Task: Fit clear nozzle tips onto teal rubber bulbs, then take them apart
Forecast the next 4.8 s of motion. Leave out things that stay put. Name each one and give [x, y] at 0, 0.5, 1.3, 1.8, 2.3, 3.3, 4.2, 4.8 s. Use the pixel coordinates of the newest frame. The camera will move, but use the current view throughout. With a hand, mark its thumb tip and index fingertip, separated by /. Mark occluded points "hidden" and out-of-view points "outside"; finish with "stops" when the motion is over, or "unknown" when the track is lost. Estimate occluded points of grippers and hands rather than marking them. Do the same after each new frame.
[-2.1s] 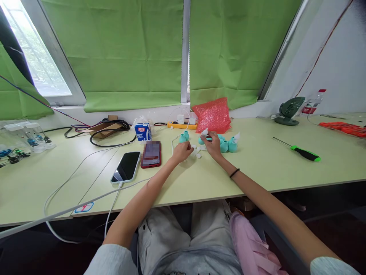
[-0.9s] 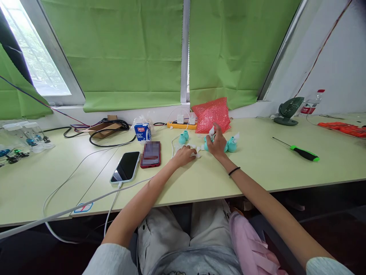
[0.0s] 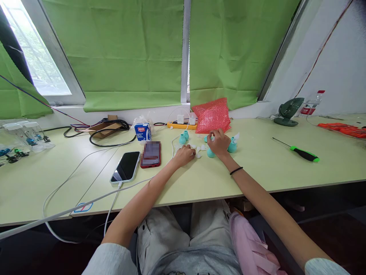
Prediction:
clear nozzle tip: hidden [193, 152] [191, 147] [192, 142] stops
left hand: [194, 156]/[195, 155] [195, 155]/[195, 155] [191, 142]/[189, 144] [191, 141]/[190, 143] [189, 140]/[190, 142] [193, 145]/[193, 144] [194, 144]/[192, 144] [192, 141]/[193, 144]
right hand: [211, 134]/[211, 134] [204, 140]/[203, 135] [189, 151]/[189, 144] [192, 146]/[192, 139] [195, 145]/[192, 138] [194, 147]/[192, 143] [193, 147]/[191, 142] [193, 143]/[195, 140]

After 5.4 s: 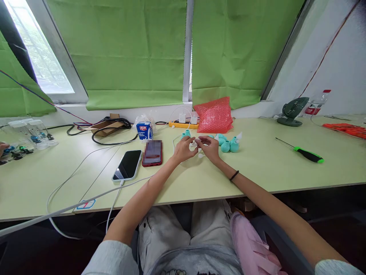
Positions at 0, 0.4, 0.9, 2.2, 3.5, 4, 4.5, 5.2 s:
teal rubber bulb: [184, 136] [184, 136] [184, 136] [184, 136] [184, 136] [186, 138] [185, 142] [185, 149]
left hand: [197, 148]/[197, 139] [196, 146]/[196, 143] [195, 144]/[195, 138] [195, 143]/[195, 138] [189, 145]/[189, 135] [188, 140]/[187, 133] [183, 138]/[187, 137] [190, 142]/[190, 147]

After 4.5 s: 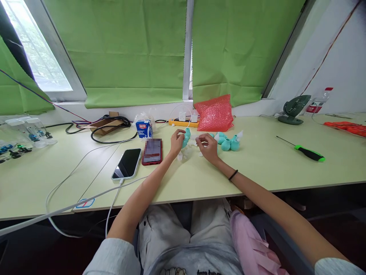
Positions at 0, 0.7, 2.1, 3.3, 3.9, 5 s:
teal rubber bulb: [185, 141] [185, 147] [183, 149] [186, 146] hidden [183, 144]
clear nozzle tip: [197, 140] [196, 143] [193, 145] stops
left hand: [183, 136]/[187, 135] [190, 140]/[190, 145] [189, 142]/[188, 147] [187, 139]/[189, 147] [190, 140]/[188, 149] [184, 135]/[186, 142]
right hand: [197, 139]/[198, 140] [195, 141]/[199, 142] [193, 146]/[193, 147] [194, 143]/[196, 150] [194, 143]/[198, 151] [190, 146]/[191, 147]

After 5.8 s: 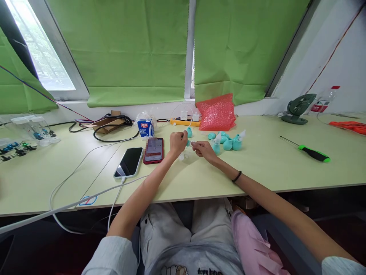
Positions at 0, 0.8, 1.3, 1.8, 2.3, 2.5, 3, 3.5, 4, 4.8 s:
teal rubber bulb: [188, 143] [187, 140] [182, 136] [185, 141] [185, 140] [185, 139] [186, 142] [187, 142] [187, 143] [187, 139]
clear nozzle tip: [192, 144] [192, 139] [188, 131] [190, 136] [191, 137] [191, 138] [193, 142] [194, 144] [194, 144] [194, 140]
small clear nozzle cap: hidden hidden hidden [194, 151] [196, 144] [198, 142] [197, 143] [197, 145] [197, 145] [198, 141]
left hand: [186, 131]/[188, 142] [192, 136]/[193, 139] [190, 131]/[188, 129] [193, 134]/[192, 133] [194, 138]/[192, 135] [192, 142]/[191, 137] [193, 147]/[192, 141] [194, 148]/[193, 142] [195, 148]/[194, 143] [195, 144]/[193, 139]
right hand: [192, 142]/[196, 150] [202, 134]/[200, 141] [201, 152]/[198, 149] [195, 154]/[191, 149] [196, 147]/[193, 144] [197, 144]/[197, 140] [196, 146]/[195, 142] [196, 148]/[196, 143] [196, 147]/[195, 144] [196, 140]/[195, 139]

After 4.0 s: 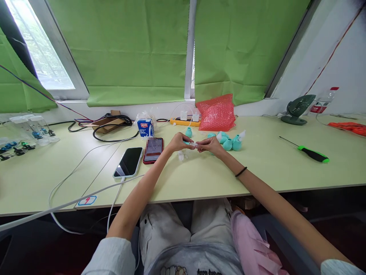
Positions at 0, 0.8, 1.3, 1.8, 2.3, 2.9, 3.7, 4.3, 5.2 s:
teal rubber bulb: [187, 143] [187, 139] [187, 139] [187, 139] [187, 139] [197, 130] [196, 134] stops
clear nozzle tip: [194, 144] [194, 140] [194, 140] [194, 138] [195, 138] [198, 121] [198, 125] stops
small clear nozzle cap: [197, 145] [198, 141] [197, 141] [198, 138] [199, 136] hidden hidden hidden hidden
left hand: [195, 148]/[194, 143] [195, 144]/[193, 139] [197, 144]/[194, 139] [196, 142]/[195, 136] [197, 141]/[196, 141] [200, 125]/[198, 124] [196, 127]/[194, 120] [185, 147]/[189, 143] [181, 149]/[187, 144]
right hand: [196, 147]/[195, 144] [196, 140]/[195, 139] [196, 139]/[195, 143] [196, 140]/[196, 136] [197, 139]/[197, 137] [193, 148]/[196, 153] [187, 157]/[187, 152] [190, 154]/[188, 144] [191, 151]/[190, 146]

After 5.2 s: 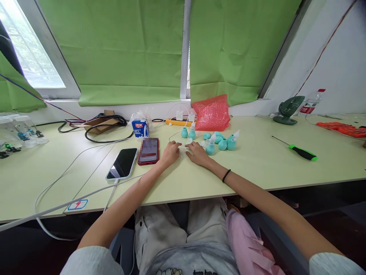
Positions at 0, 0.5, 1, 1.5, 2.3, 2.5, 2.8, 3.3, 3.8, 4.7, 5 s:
right hand: [187, 152]/[185, 146] [188, 151]/[185, 152] [191, 151]/[187, 151] [188, 146]/[187, 145] [187, 147]/[187, 145] [187, 146]/[187, 145] [187, 145]/[187, 144] [189, 145]/[187, 143] [188, 146]/[186, 144] stops

